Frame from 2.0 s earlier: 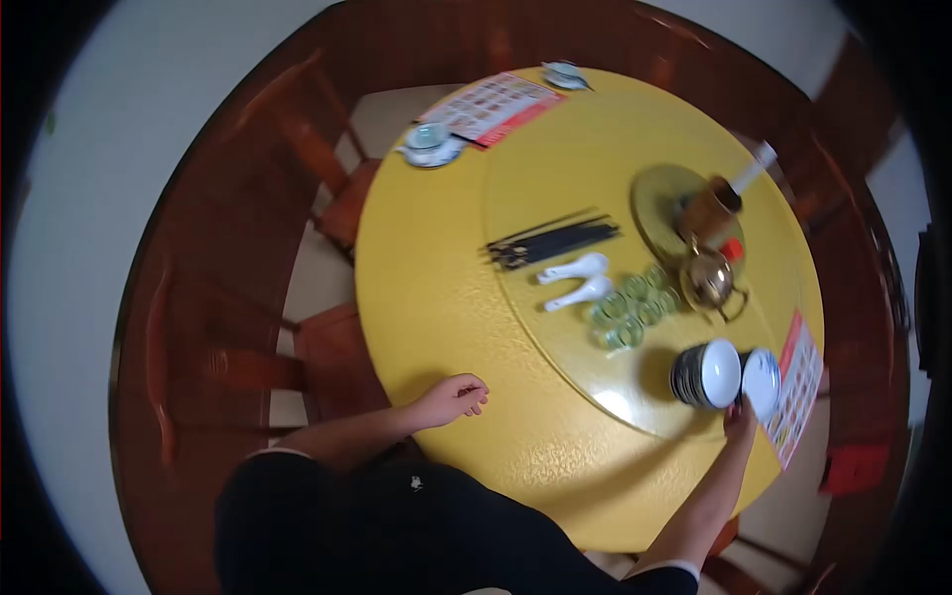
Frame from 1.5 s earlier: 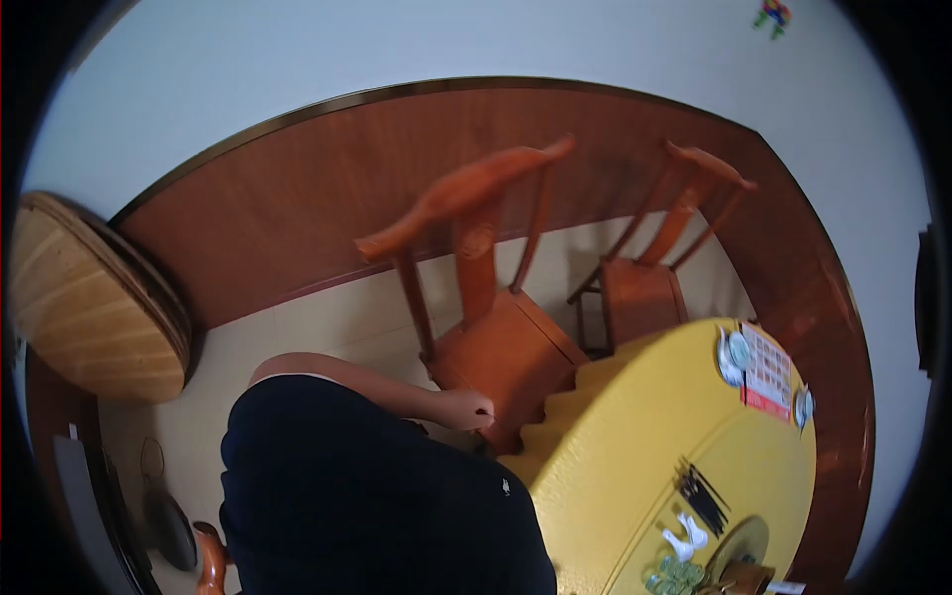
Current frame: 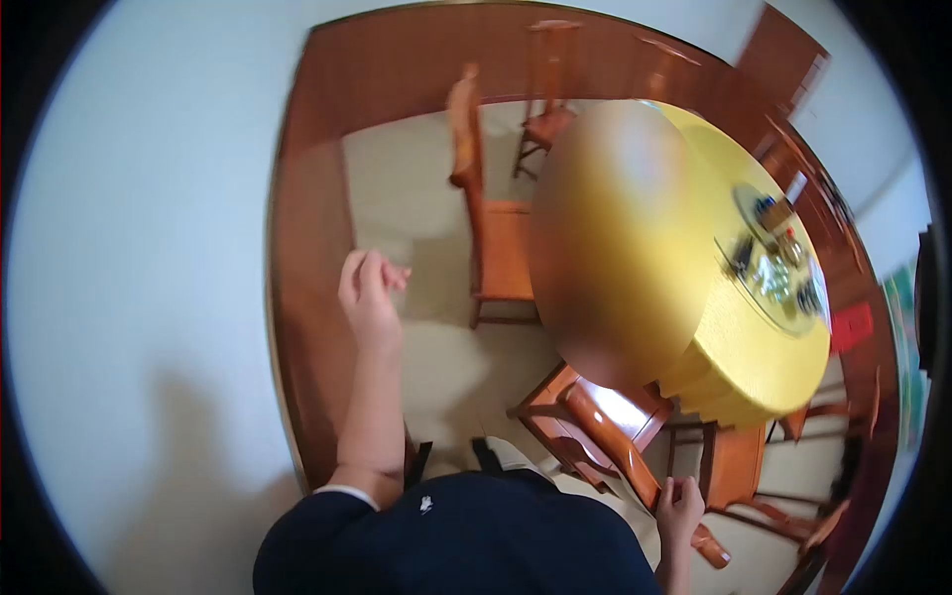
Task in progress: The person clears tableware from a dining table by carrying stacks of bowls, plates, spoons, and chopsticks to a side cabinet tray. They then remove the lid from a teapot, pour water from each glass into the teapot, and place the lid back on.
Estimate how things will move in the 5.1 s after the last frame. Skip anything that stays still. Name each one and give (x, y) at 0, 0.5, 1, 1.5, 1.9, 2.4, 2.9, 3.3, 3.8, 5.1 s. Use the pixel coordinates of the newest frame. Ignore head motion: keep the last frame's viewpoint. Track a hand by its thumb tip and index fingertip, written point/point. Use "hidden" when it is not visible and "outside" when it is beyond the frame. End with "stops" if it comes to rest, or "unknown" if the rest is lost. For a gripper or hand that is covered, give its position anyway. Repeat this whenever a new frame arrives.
glass turntable: (762, 245) (762, 245) (762, 245) (762, 245) (762, 245) (762, 245) (762, 245) (727, 223) (729, 215) (728, 204)
pair of black chopsticks: (644, 182) (644, 182) (644, 182) (644, 182) (644, 182) (644, 182) (648, 171) (654, 169) (709, 162) (709, 134)
pair of black chopsticks: (653, 114) (653, 114) (653, 114) (653, 114) (653, 114) (653, 114) (653, 114) (653, 114) (653, 114) (674, 91)
left hand: (375, 254)/(384, 265) (420, 110)/(417, 124) (398, 47)/(393, 55) (463, 36)/(455, 40) (454, 43)/(449, 45) (564, 59)/(560, 60) (665, 137)/(663, 145) (679, 153)/(676, 159) (678, 142)/(676, 148) (656, 92)/(653, 95)
right hand: (672, 481)/(676, 488) (626, 260)/(629, 266) (489, 100)/(495, 104) (523, 62)/(527, 67) (531, 41)/(537, 45) (557, 61)/(560, 69) (618, 152)/(620, 162) (622, 162)/(623, 167) (687, 177)/(690, 181) (699, 183)/(692, 196)

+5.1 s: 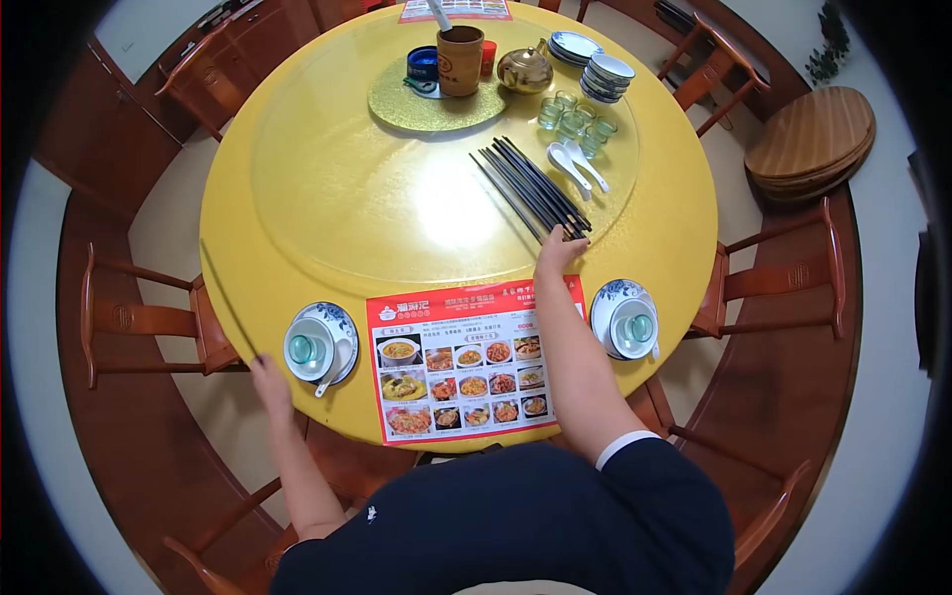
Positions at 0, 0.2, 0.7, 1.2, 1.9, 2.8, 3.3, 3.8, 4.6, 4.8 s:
pair of black chopsticks: (231, 300) (359, 229) (463, 196) (477, 192) (428, 216) hidden hidden hidden hidden hidden
small green glass: (637, 329) (637, 329) (637, 329) (637, 329) (635, 329) (580, 238) (553, 218) stops
small green glass: (303, 350) (303, 350) (303, 350) (303, 350) (300, 348) (422, 267) (517, 221) stops
white ceramic spoon: (654, 342) (654, 342) (654, 342) (654, 342) hidden hidden hidden hidden (678, 308) (624, 287)
left hand: (269, 352)/(273, 354) (371, 304)/(375, 300) (482, 246)/(472, 244) (502, 236)/(485, 231) (307, 353)/(269, 334) (441, 275)/(413, 239) (532, 234)/(506, 193) (467, 249)/(448, 228) (313, 382)/(305, 385) (324, 386)/(328, 392)
right hand: (558, 225)/(588, 242) (581, 229)/(596, 251) (574, 228)/(565, 224) (539, 250)/(539, 244) (629, 338)/(651, 309) (574, 248)/(592, 217) (550, 228)/(575, 193) (641, 275)/(648, 263) (687, 344)/(683, 339) (625, 336)/(621, 328)

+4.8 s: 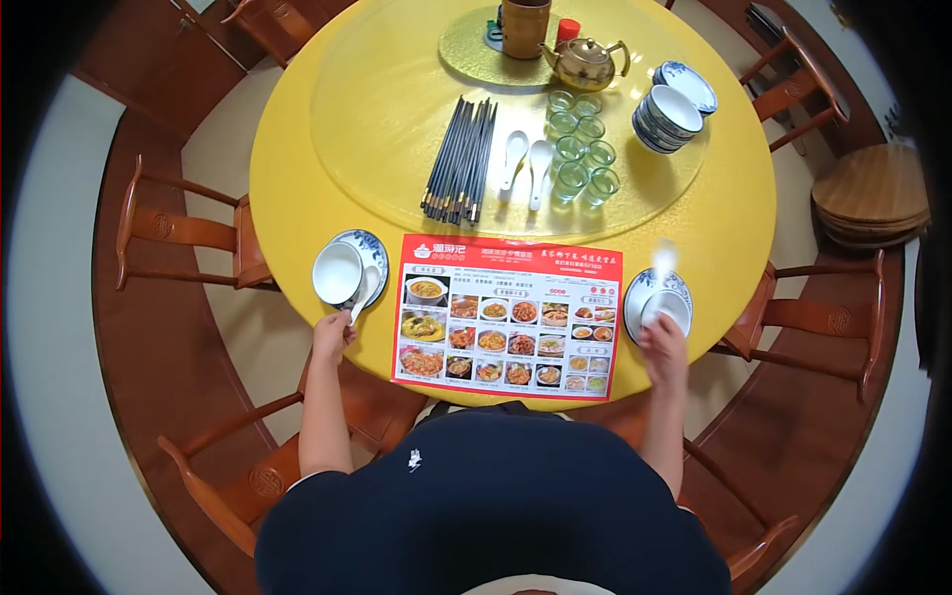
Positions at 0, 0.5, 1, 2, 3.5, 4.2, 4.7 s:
white ceramic spoon: (662, 272) (539, 169) (541, 160) (541, 160) (541, 160) (541, 160) hidden
white ceramic spoon: (364, 292) (406, 277) (531, 169) (517, 153) (517, 153) (517, 153) hidden
blue and white bowl: (666, 312) (666, 312) (666, 312) (666, 312) (667, 320) (598, 125) (568, 130)
blue and white bowl: (338, 274) (338, 274) (338, 274) (338, 274) (338, 274) (336, 271) (340, 206)
left hand: (345, 311)/(348, 318) (397, 319)/(402, 314) (522, 196)/(524, 197) (534, 190)/(530, 189) (394, 242)/(401, 247) (313, 289)/(313, 296) (314, 229)/(318, 229)
right hand: (653, 323)/(651, 314) (535, 208)/(531, 207) (534, 203)/(535, 207) (634, 351)/(633, 348) (679, 343)/(684, 332) (620, 149)/(621, 144) (671, 334)/(689, 328)

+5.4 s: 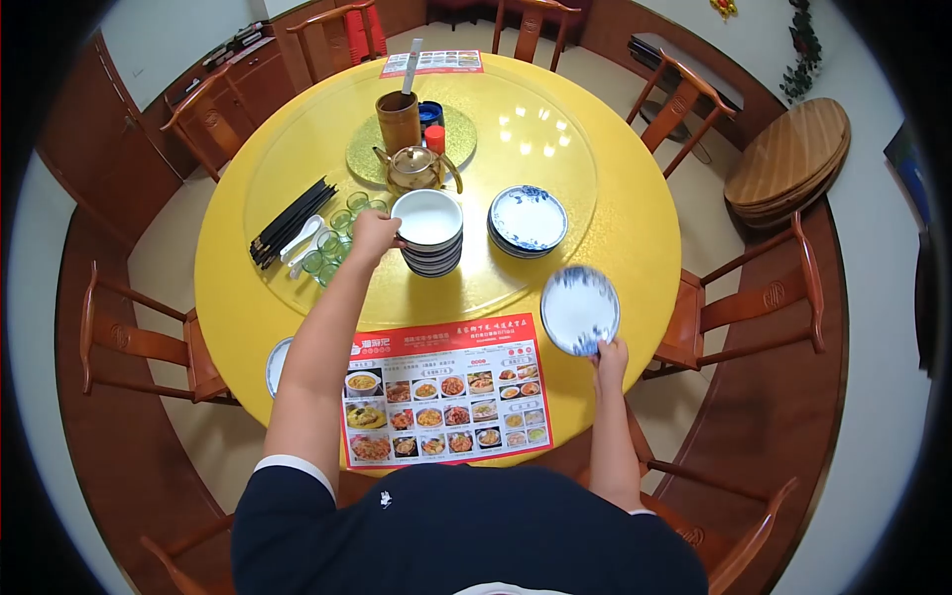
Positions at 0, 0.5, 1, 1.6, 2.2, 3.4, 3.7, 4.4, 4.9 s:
blue and white plate: (580, 311) (535, 223) (519, 220) (519, 220) (519, 220) hidden hidden hidden hidden
blue and white plate: (281, 366) (300, 373) (295, 375) (389, 385) (538, 232) (530, 212) stops
left hand: (397, 222)/(398, 230) (278, 344)/(270, 344) (287, 404)/(291, 403) (373, 421)/(367, 413) (393, 422)/(394, 421) (360, 453)/(341, 452) (360, 464)/(341, 462) outside outside
right hand: (601, 339)/(605, 334) (560, 247)/(559, 245) (540, 245)/(537, 254) (432, 406)/(429, 397) (574, 250)/(567, 243) (543, 383)/(547, 373) (540, 419)/(541, 406) outside outside/(371, 594)

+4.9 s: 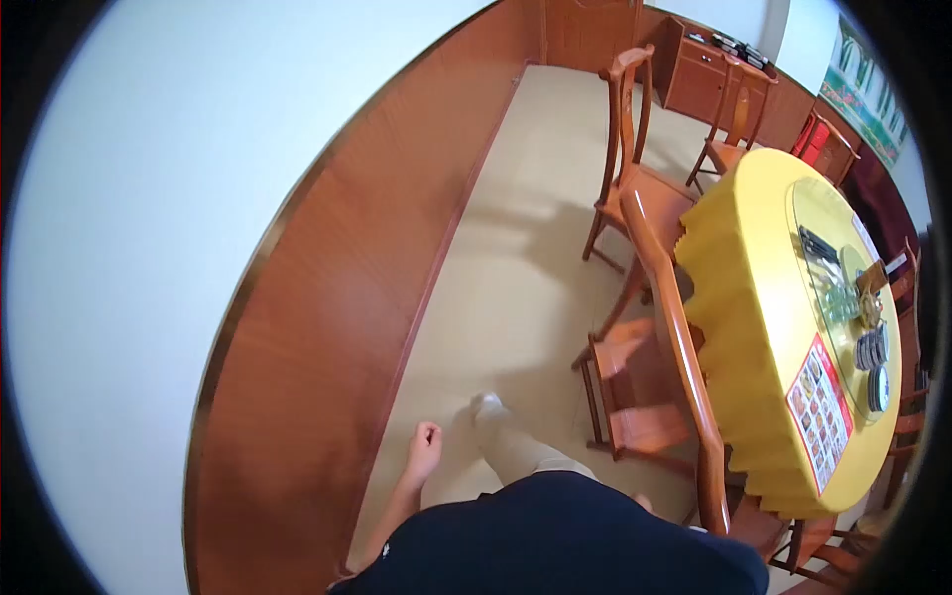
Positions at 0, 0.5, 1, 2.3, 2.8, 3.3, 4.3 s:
glass turntable: (843, 297) (843, 297) (843, 297) (843, 297) (843, 297) (834, 309) (823, 346)
left hand: (438, 432)/(437, 431) (376, 318)/(378, 326) (460, 108)/(460, 111) (721, 87)/(720, 89) (723, 131)/(720, 131) (740, 140)/(738, 139) (760, 155)/(757, 155)
right hand: (626, 498)/(630, 499) (564, 288)/(568, 294) (558, 156)/(555, 160) (632, 118)/(630, 117) (778, 166)/(774, 168) (792, 202)/(791, 202) (796, 170)/(795, 171)

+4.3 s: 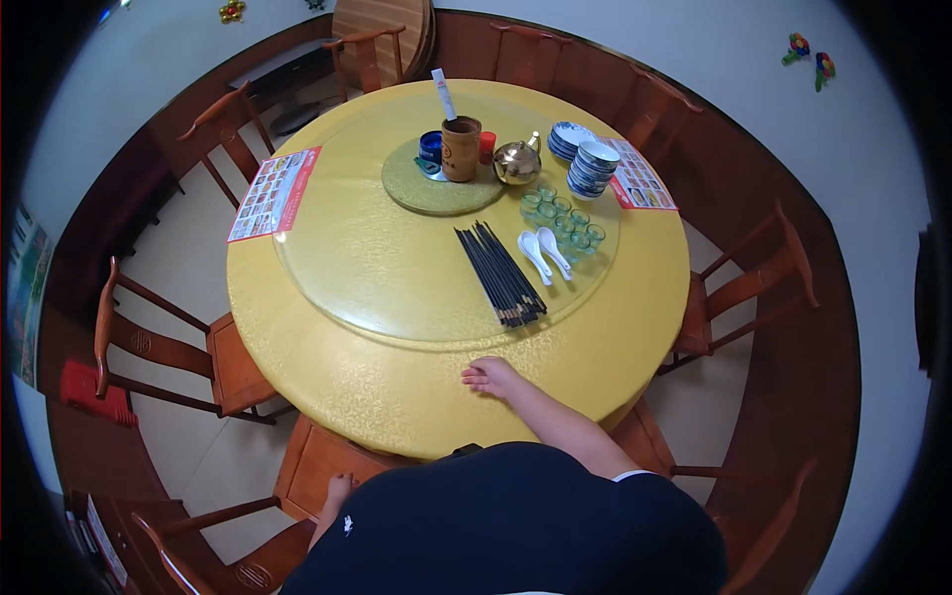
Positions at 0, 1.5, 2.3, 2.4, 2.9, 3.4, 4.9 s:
stack of blue and white bowls: (592, 170) (592, 170) (553, 241) (552, 242) (554, 276) (557, 540) hidden
left hand: (350, 470)/(353, 474) (510, 389)/(509, 390) (555, 201)/(552, 212) (552, 205)/(551, 216) (561, 248)/(550, 248) outside unknown
right hand: (472, 362)/(469, 365) (575, 299)/(569, 305) (604, 202)/(579, 211) (603, 202)/(579, 211) (607, 228)/(581, 239) (611, 552)/(580, 569) unknown

